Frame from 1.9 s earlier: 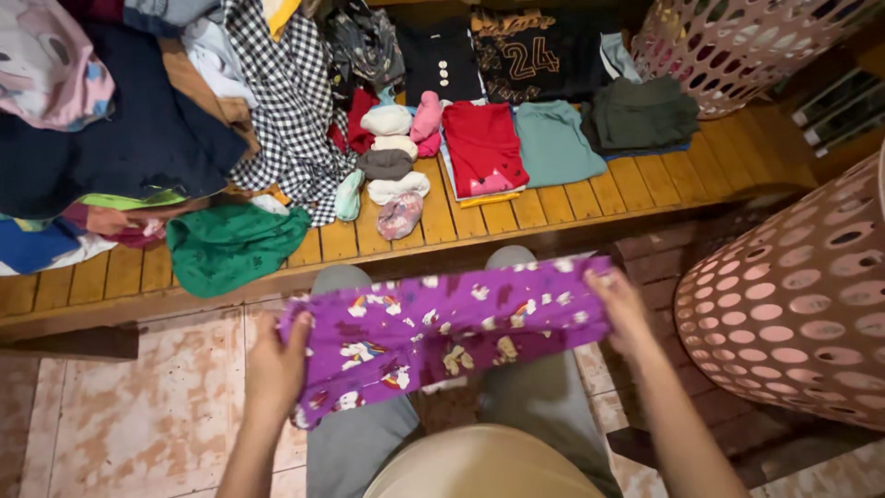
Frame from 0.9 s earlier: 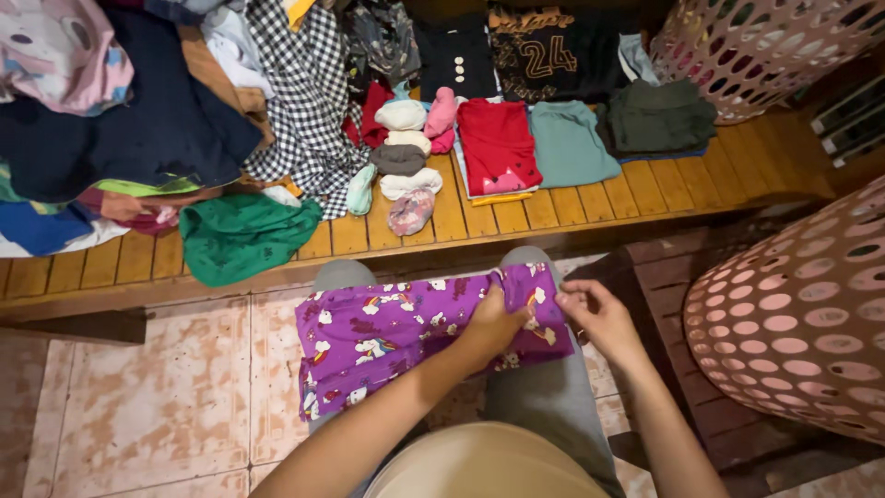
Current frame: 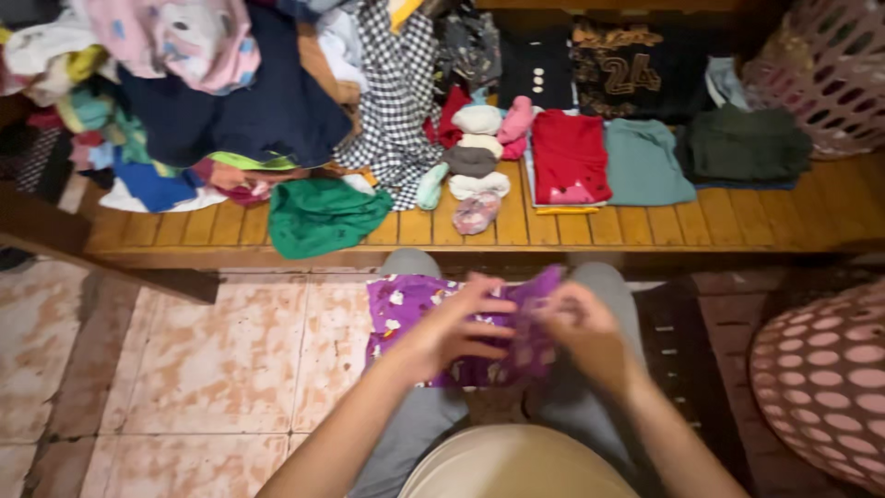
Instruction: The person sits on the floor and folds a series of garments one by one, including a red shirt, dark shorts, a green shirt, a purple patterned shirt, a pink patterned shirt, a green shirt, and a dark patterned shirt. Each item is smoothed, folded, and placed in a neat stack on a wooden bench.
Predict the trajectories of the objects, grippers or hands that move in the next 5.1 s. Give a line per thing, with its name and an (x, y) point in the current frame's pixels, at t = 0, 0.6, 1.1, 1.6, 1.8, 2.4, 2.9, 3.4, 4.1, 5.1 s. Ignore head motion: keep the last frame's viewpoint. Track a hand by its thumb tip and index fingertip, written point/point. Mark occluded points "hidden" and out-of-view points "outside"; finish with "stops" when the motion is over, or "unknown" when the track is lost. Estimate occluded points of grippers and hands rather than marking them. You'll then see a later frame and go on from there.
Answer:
purple patterned shirt: (463, 329) (400, 335) (435, 303) (587, 174) (598, 126) (585, 102) (577, 136) stops
pink cartoon-print garment: (173, 39) (173, 39) (173, 39) (173, 39) (173, 39) (173, 39) (173, 39) (173, 39) (438, 223) (497, 260)
left hand: (480, 299)/(504, 288) (378, 328)/(362, 306) (372, 285)/(420, 293) (562, 158)/(567, 150) (573, 120)/(569, 116) (558, 165)/(537, 127) (502, 179)/(503, 161) (354, 38)/(331, 9) (445, 213)/(458, 197) (480, 235)/(479, 206)
right hand: (546, 316)/(548, 310) (459, 328)/(441, 331) (445, 375)/(423, 345) (608, 207)/(600, 196) (616, 157)/(627, 144) (558, 145)/(582, 110) (526, 168)/(544, 130) (517, 205)/(523, 181) (490, 192)/(457, 181) (556, 200)/(551, 196)

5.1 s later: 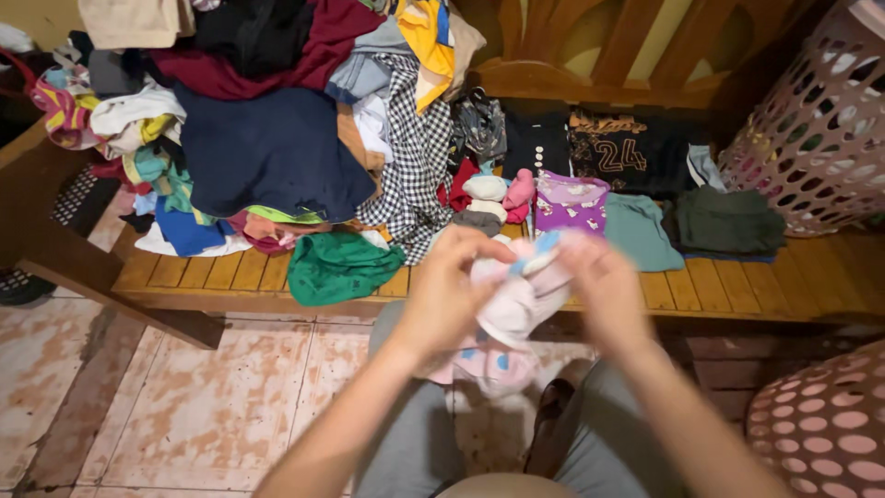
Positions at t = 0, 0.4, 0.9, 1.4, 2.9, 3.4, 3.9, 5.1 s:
pink cartoon-print garment: (512, 304) (530, 280) (530, 307) (538, 292) (529, 281) (528, 269) (516, 300) (524, 362)
left hand: (499, 279)/(500, 254) (461, 239)/(469, 206) (466, 256)/(478, 255) (439, 294)/(458, 294) (409, 184)/(412, 187) (550, 278)/(568, 256) (604, 255)/(581, 213) (313, 418)/(328, 407)
right hand: (563, 254)/(558, 251) (634, 214)/(638, 201) (616, 294)/(606, 291) (667, 252)/(679, 242) (671, 224)/(657, 225) (563, 284)/(568, 253) (596, 280)/(599, 257) (684, 418)/(679, 411)

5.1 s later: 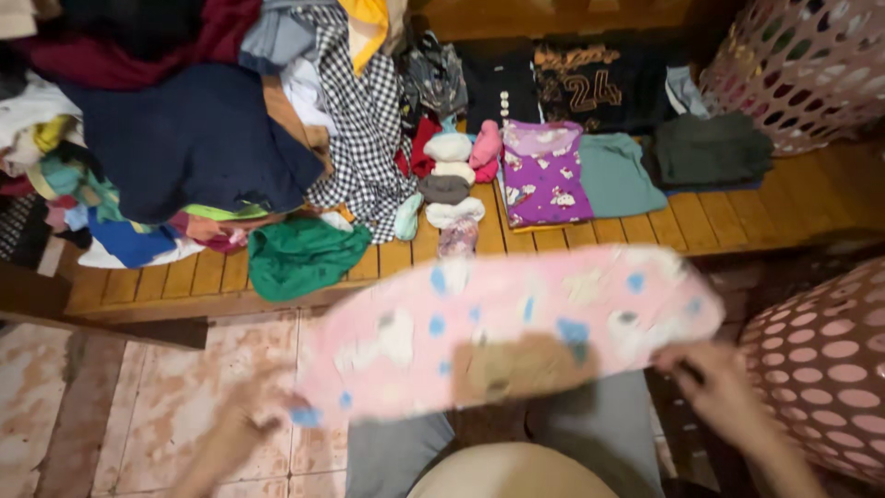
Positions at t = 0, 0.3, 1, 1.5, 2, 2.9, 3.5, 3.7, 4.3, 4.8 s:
pink cartoon-print garment: (505, 332) (499, 350) (501, 358) (502, 366) (579, 358) (595, 349) (603, 351) (624, 336) (672, 324) (677, 197)
left hand: (290, 420)/(304, 407) (323, 362)/(339, 364) (333, 344)/(341, 341) (327, 343)/(355, 334) (420, 347)/(429, 314) (623, 354)/(604, 297) (595, 318)/(573, 277) (596, 316)/(593, 309) (625, 327)/(615, 311) (581, 211)/(583, 178)
right hand: (671, 369)/(666, 364) (701, 319)/(689, 318) (689, 331)/(691, 326) (677, 341)/(653, 330) (780, 340)/(765, 313) (672, 352)/(655, 349) (661, 361)/(647, 349) (696, 315)/(674, 311) (712, 323)/(711, 300) (709, 187)/(712, 162)

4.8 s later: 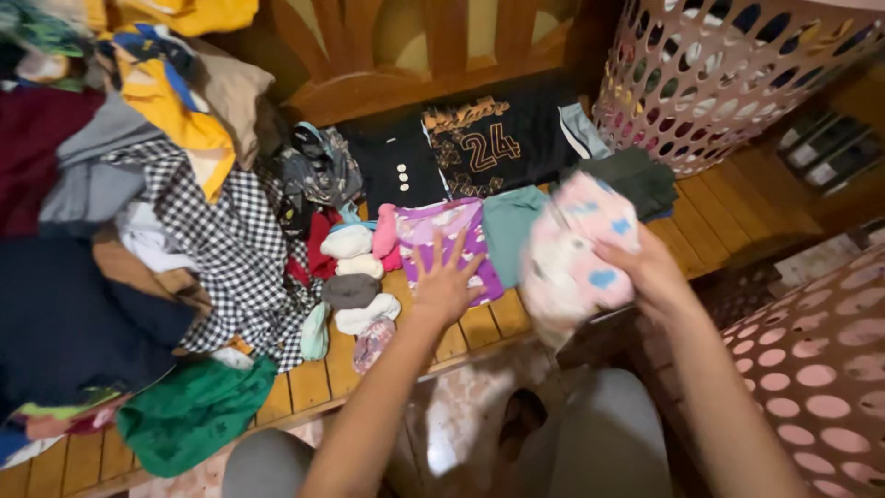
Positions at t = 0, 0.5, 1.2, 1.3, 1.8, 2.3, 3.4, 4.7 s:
pink cartoon-print garment: (578, 256) (516, 227) (537, 223) (533, 226) (525, 228) stops
left hand: (487, 288)/(482, 251) (490, 259)/(474, 227) (530, 285)/(519, 239) (513, 272)/(492, 227) (502, 269)/(453, 216) (292, 210)/(258, 184) outside outside/(194, 475)
right hand: (601, 253)/(599, 221) (545, 217)/(551, 211) (508, 222)/(513, 194) (489, 231)/(494, 202) (482, 241)/(494, 201) (485, 272)/(486, 241) (489, 279)/(489, 245) (311, 465)/(302, 449)

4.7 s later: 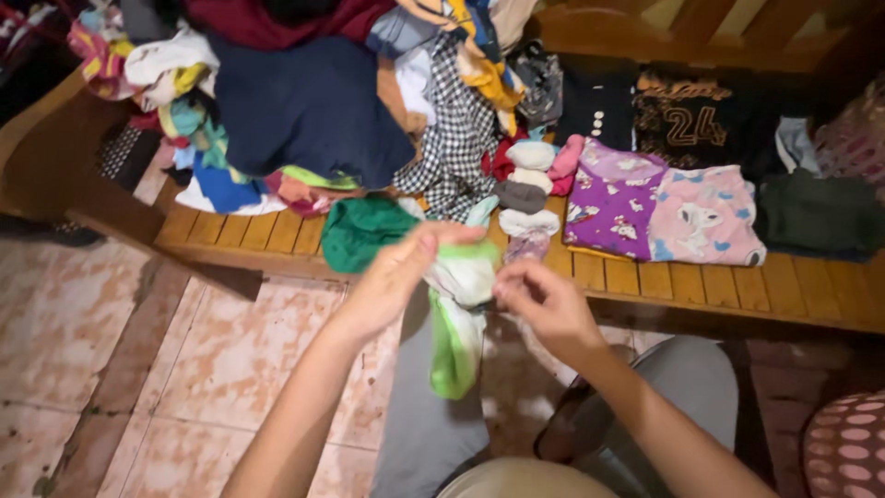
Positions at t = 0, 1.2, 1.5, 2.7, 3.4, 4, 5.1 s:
lime green underwear: (459, 307) (418, 333) (431, 343) (511, 324) (555, 347) (510, 251) (567, 348)
left hand: (427, 233)/(469, 234) (428, 343)/(423, 334) (432, 293)/(437, 294) (436, 266)/(487, 271) (527, 312)/(539, 328) (462, 268)/(470, 233) (563, 304)/(592, 293)
right hand: (506, 289)/(499, 276) (456, 327)/(457, 318) (463, 334)/(463, 312) (580, 288)/(572, 273) (572, 257)/(554, 265) (604, 252)/(589, 232) (570, 254)/(563, 228)

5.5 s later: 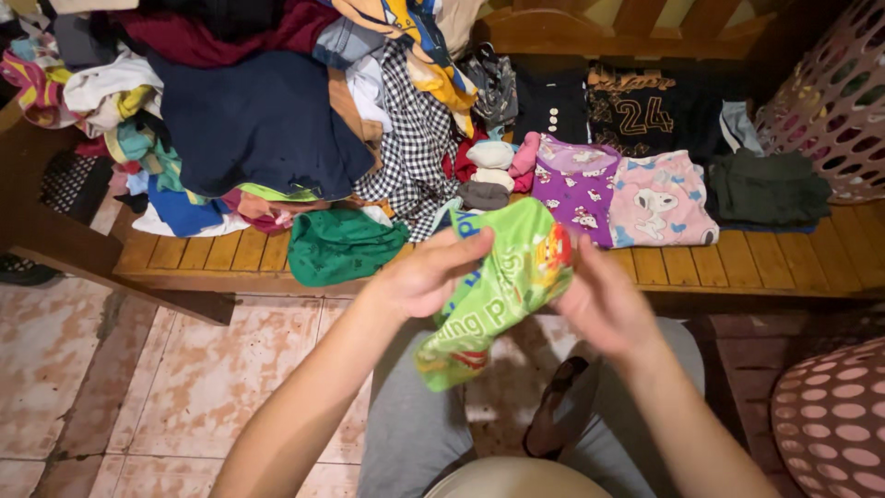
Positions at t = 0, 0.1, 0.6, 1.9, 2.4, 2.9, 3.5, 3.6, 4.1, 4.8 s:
lime green underwear: (495, 288) (502, 279) (502, 326) (414, 354) (414, 294) (415, 269) (419, 342) (419, 340) (410, 331) (408, 312)
left hand: (486, 235)/(522, 231) (479, 229)/(505, 228) (528, 283)/(534, 275) (346, 461)/(354, 440) (334, 365)/(324, 343) (305, 290)/(295, 276) (343, 416)/(347, 407) (344, 399)/(345, 389) (383, 387)/(385, 368) (396, 353)/(398, 333)
right hand: (590, 241)/(560, 227) (607, 226)/(598, 204) (528, 231)/(510, 231) (507, 397)/(498, 383) (500, 279)/(513, 256) (515, 216)/(516, 202) (513, 365)/(504, 354) (503, 355)/(495, 343) (458, 362)/(445, 351) (448, 338)/(434, 325)

